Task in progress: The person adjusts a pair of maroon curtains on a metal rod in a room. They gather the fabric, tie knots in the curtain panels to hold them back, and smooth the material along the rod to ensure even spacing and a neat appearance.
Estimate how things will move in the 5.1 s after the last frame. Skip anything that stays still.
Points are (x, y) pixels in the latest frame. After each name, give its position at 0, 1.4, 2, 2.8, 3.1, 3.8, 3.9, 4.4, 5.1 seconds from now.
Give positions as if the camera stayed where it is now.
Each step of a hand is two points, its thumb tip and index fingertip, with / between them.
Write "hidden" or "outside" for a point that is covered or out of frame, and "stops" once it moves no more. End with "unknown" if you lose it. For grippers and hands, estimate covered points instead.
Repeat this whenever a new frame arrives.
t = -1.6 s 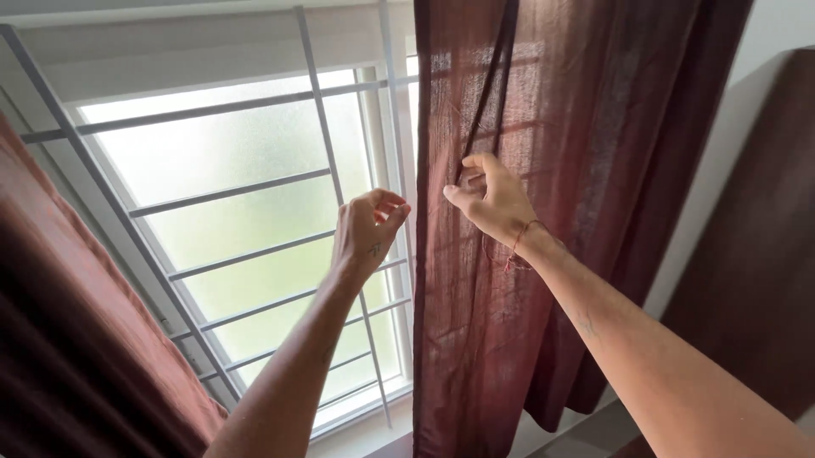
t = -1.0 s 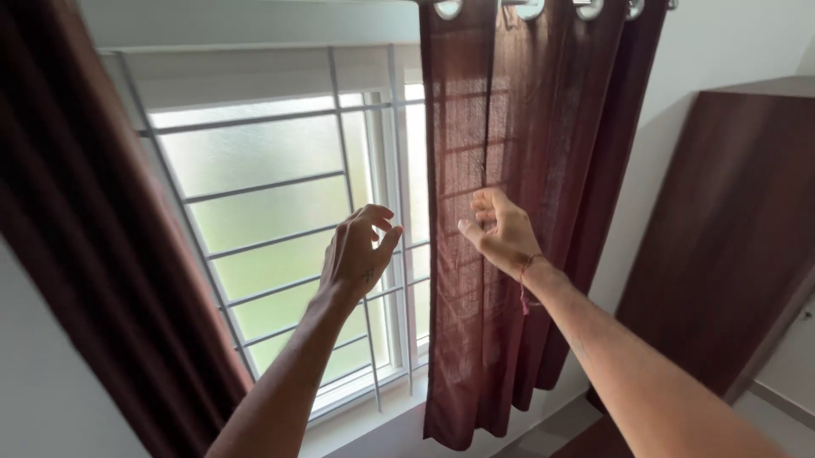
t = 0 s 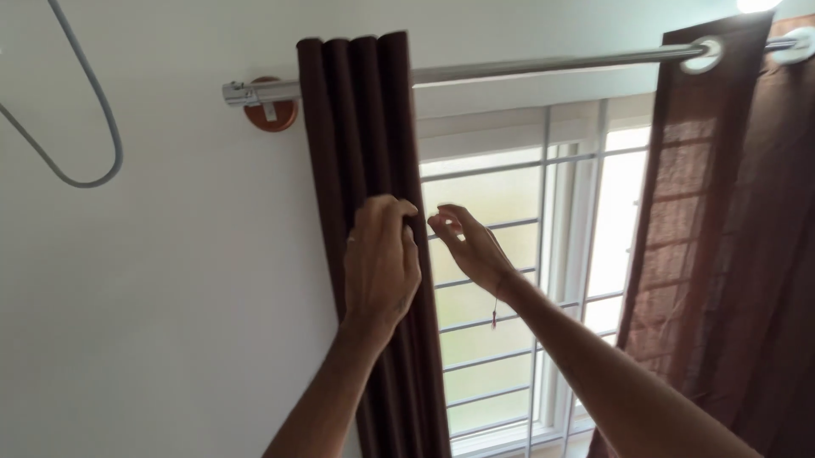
maroon eyelet curtain panel: (376, 242) (364, 210) (377, 214) (430, 223) (432, 219) (421, 202) (424, 200) (424, 199) (419, 184)
left hand: (407, 225)/(409, 210) (325, 208)/(339, 206) (316, 214)/(332, 211) (281, 184)/(278, 177) (327, 179)/(317, 166) (434, 177)/(371, 138) (433, 179)/(374, 137) (421, 142)/(347, 102) (438, 128)/(391, 82)
right hand: (435, 224)/(441, 207) (411, 169)/(381, 183) (463, 157)/(444, 163) (581, 148)/(569, 151) (573, 140)/(570, 146) (503, 152)/(512, 101) (499, 155)/(503, 109) (526, 145)/(549, 106) (540, 128)/(550, 74)

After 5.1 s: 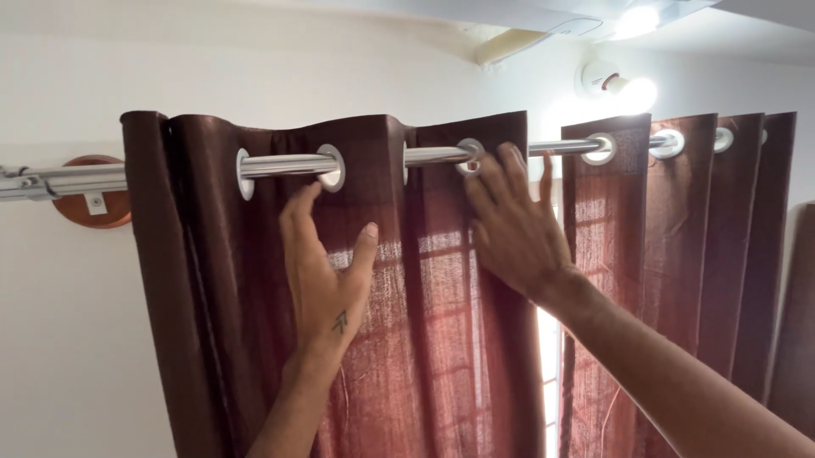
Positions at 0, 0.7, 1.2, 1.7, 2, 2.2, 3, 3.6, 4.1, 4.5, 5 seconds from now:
maroon eyelet curtain panel: (357, 293) (352, 288) (350, 288) (362, 283) (363, 281) (357, 280) (353, 281) (338, 288) (348, 285) (357, 280) (355, 282)
left hand: (378, 230)/(320, 182) (396, 239)/(347, 194) (398, 250)/(357, 208) (364, 275)/(332, 227) (363, 280)/(335, 240) (362, 284)/(334, 244) (285, 259)/(255, 224) (331, 273)/(305, 240) (338, 294)/(315, 253) (312, 291)/(282, 248) (333, 267)/(265, 202)
right hand: (478, 223)/(480, 173) (513, 200)/(525, 179) (517, 213)/(509, 220) (575, 197)/(576, 191) (550, 207)/(545, 193) (566, 199)/(561, 182) (553, 203)/(565, 184) (480, 213)/(483, 182) (500, 187)/(513, 189) (439, 176)/(456, 168) (389, 211)/(394, 175)

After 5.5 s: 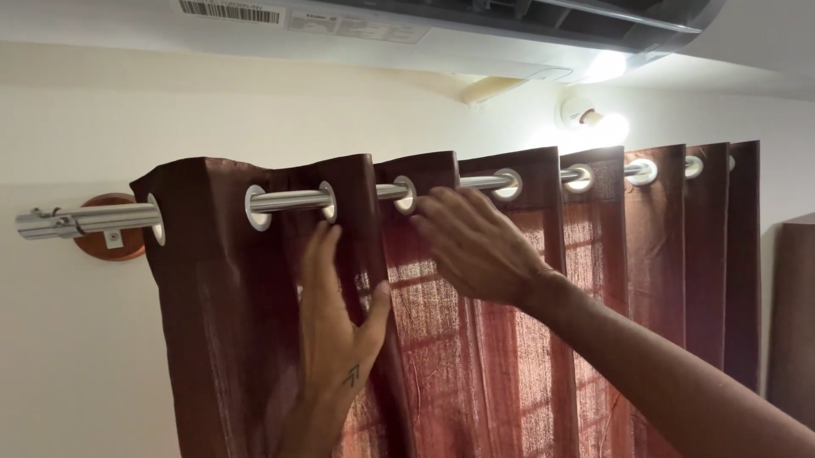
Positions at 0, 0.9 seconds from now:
maroon eyelet curtain panel: (369, 312) (388, 327)
left hand: (388, 289)/(335, 230) (389, 294)/(344, 248)
right hand: (429, 249)/(417, 218) (548, 248)/(533, 212)

